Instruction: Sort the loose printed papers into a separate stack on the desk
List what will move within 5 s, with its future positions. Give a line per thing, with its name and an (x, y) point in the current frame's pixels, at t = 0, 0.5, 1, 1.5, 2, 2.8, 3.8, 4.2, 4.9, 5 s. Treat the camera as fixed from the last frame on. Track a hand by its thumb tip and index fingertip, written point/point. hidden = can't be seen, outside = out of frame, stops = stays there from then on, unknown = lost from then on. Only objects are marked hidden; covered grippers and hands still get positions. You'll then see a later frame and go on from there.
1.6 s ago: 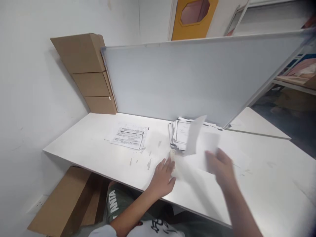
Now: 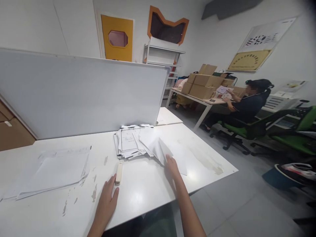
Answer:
white printed paper sheets: (172, 155) (182, 156) (181, 155) (181, 155) (188, 163) (160, 176) (138, 212) (123, 210) (129, 204) (131, 202)
left hand: (115, 187)/(114, 176) (117, 186)/(115, 175) (118, 187)/(115, 175) (118, 187)/(116, 175) (117, 193)/(120, 181) (144, 213)/(140, 190) (109, 197)/(111, 191) (101, 198)/(97, 184) (109, 221)/(105, 200) (108, 218)/(107, 201)
right hand: (167, 154)/(164, 157) (167, 164)/(174, 158) (166, 162)/(174, 154) (171, 160)/(170, 160) (182, 162)/(180, 160) (158, 206)/(153, 195) (157, 190)/(151, 191) (133, 184)/(123, 182) (154, 199)/(151, 194) (157, 196)/(154, 195)

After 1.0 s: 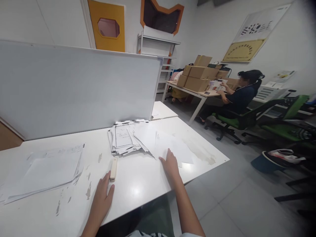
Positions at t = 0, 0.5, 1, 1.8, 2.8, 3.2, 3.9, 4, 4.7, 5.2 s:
white printed paper sheets: (175, 149) (175, 149) (182, 156) (153, 171) (133, 208) (118, 207) (123, 201) (125, 199) (132, 205) (142, 199)
left hand: (112, 185)/(110, 173) (113, 185)/(111, 172) (111, 190)/(114, 178) (137, 209)/(135, 186) (102, 195)/(106, 189) (94, 197)/(90, 183) (104, 219)/(99, 198) (102, 216)/(101, 200) (104, 216)/(103, 210) (110, 202)/(114, 191)
right hand: (161, 157)/(169, 149) (165, 154)/(165, 154) (176, 155)/(174, 154) (151, 201)/(146, 191) (151, 184)/(145, 187) (128, 180)/(117, 180) (148, 194)/(145, 189) (151, 191)/(148, 190) (149, 184)/(152, 190) (157, 184)/(157, 188)

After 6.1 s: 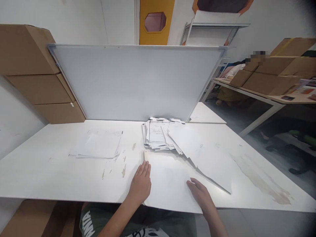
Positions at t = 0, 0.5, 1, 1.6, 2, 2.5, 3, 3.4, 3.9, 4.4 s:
white printed paper sheets: (172, 188) (173, 183) (171, 183) (146, 178) (103, 143) stops
white paper sheets: (214, 167) (214, 167) (214, 167) (214, 167) (214, 167) (214, 167) (215, 157) (217, 166) (221, 169) (220, 172)
left hand: (147, 179)/(151, 165) (145, 174)/(149, 161) (146, 193)/(147, 170) (120, 168)/(121, 161) (88, 144)/(87, 137) (96, 146)/(95, 137) (102, 149)/(104, 144) (102, 149)/(104, 147) stops
right hand: (188, 179)/(187, 180) (199, 182)/(197, 181) (182, 175)/(179, 173) (161, 171)/(161, 167) (189, 179)/(191, 173) (197, 171)/(198, 168) (192, 159)/(194, 154) (195, 164)/(202, 158) (220, 176)/(221, 186) (221, 179)/(224, 190)

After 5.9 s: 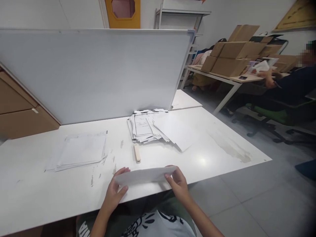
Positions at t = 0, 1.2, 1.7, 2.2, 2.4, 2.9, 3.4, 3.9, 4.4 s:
white paper sheets: (146, 175) (163, 172) (163, 171) (162, 171) (162, 172) (164, 173) (166, 170) (169, 187) (154, 184)
left hand: (127, 181)/(126, 170) (139, 176)/(141, 163) (144, 173)/(142, 159) (135, 174)/(143, 160) (134, 174)/(142, 159) unknown
right hand: (165, 172)/(165, 169) (179, 166)/(175, 164) (177, 166)/(174, 163) (176, 166)/(173, 165) (178, 167)/(172, 166) (180, 166)/(175, 167) (183, 165)/(178, 165) (178, 179)/(176, 180) (165, 168)/(162, 164)

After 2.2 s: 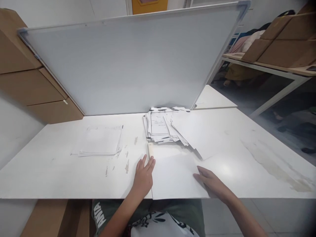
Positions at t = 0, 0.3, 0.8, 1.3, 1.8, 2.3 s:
white paper sheets: (177, 177) (177, 179) (178, 180) (180, 177) (183, 195) (166, 187)
right hand: (193, 174)/(189, 172) (196, 177)/(187, 173) (199, 176)/(192, 176) (202, 176)/(196, 174) (195, 191)/(191, 191) (180, 173)/(176, 168)

